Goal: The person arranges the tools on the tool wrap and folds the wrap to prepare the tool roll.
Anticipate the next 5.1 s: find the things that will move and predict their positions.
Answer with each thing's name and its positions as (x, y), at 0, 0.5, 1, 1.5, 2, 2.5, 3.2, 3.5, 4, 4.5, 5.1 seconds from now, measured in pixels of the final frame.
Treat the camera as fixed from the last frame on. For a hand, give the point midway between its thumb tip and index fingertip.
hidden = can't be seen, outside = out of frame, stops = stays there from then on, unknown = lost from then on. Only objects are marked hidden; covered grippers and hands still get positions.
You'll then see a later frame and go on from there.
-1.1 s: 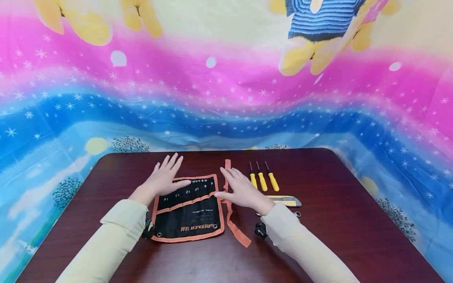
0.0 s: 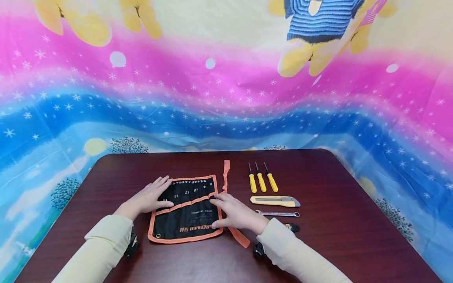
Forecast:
black tool wrap with orange trim: (187, 210) (187, 210) (187, 210) (184, 209) (183, 211) (181, 214) (180, 215) (181, 213) (187, 208) (191, 206) (194, 206)
left hand: (175, 191) (174, 197) (172, 200) (165, 205) (162, 206) (160, 208) (160, 211) (162, 213) (168, 218) (174, 216) unknown
right hand: (212, 214) (214, 222) (214, 220) (212, 213) (212, 209) (211, 207) (211, 199) (212, 198) (214, 202) (219, 209) (220, 206)

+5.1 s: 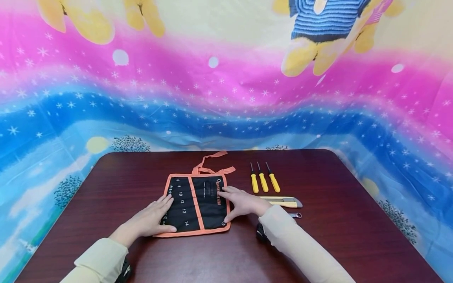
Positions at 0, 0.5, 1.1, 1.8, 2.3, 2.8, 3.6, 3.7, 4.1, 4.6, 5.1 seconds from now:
small black blade case: (295, 229) (295, 229) (295, 229) (295, 229) (275, 228) (275, 229) (273, 225) (270, 221) (256, 216) (237, 213) (225, 215)
right hand: (222, 206) (232, 196) (254, 189) (273, 214) (278, 230) (278, 232) (275, 226) (272, 224) (260, 219) (240, 217) (229, 218)

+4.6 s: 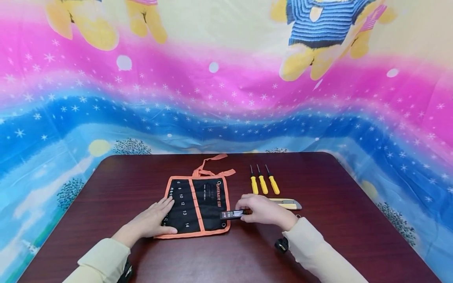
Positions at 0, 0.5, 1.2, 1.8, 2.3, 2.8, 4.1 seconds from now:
small black blade case: (236, 214) (224, 216) (217, 220) (211, 223) (214, 223) (212, 223) (208, 224)
right hand: (240, 218) (229, 219) (222, 222) (210, 226) (221, 222) (222, 223) (207, 225)

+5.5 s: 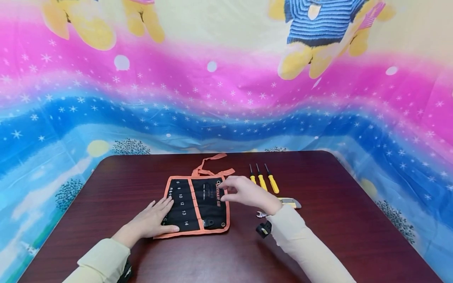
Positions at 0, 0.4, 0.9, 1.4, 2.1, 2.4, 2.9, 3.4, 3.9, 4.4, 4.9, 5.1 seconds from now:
yellow utility knife: (288, 203) (288, 203) (288, 203) (288, 203) (275, 202) (274, 201) (274, 202) (275, 203) (269, 200) (252, 197) (236, 199) (233, 200)
right hand: (221, 195) (241, 184) (263, 182) (276, 189) (284, 200) (284, 202) (284, 203) (285, 203) (279, 202) (264, 200) (247, 201) (244, 202)

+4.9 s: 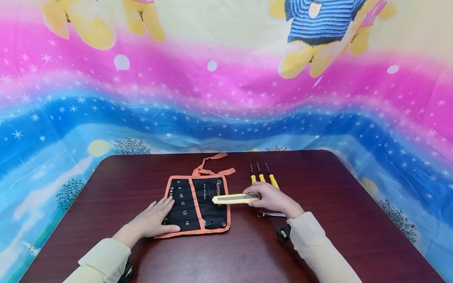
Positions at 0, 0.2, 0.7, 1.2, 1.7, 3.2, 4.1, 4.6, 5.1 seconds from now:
yellow utility knife: (236, 199) (233, 200) (228, 205) (223, 207) (217, 209) (207, 212) (209, 210) stops
right hand: (248, 201) (244, 202) (239, 206) (232, 207) (224, 210) (206, 212) (210, 210) (223, 199) (245, 194)

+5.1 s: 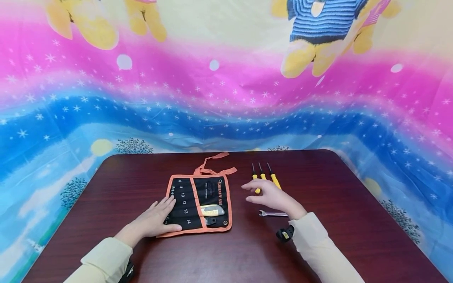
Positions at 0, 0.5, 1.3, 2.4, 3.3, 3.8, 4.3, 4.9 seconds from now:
silver combination wrench: (275, 214) (275, 214) (275, 214) (279, 215) (273, 205) (266, 203) (256, 197) (241, 192)
right hand: (246, 194) (265, 197) (282, 208) (288, 216) (281, 206) (275, 204) (265, 199) (249, 193)

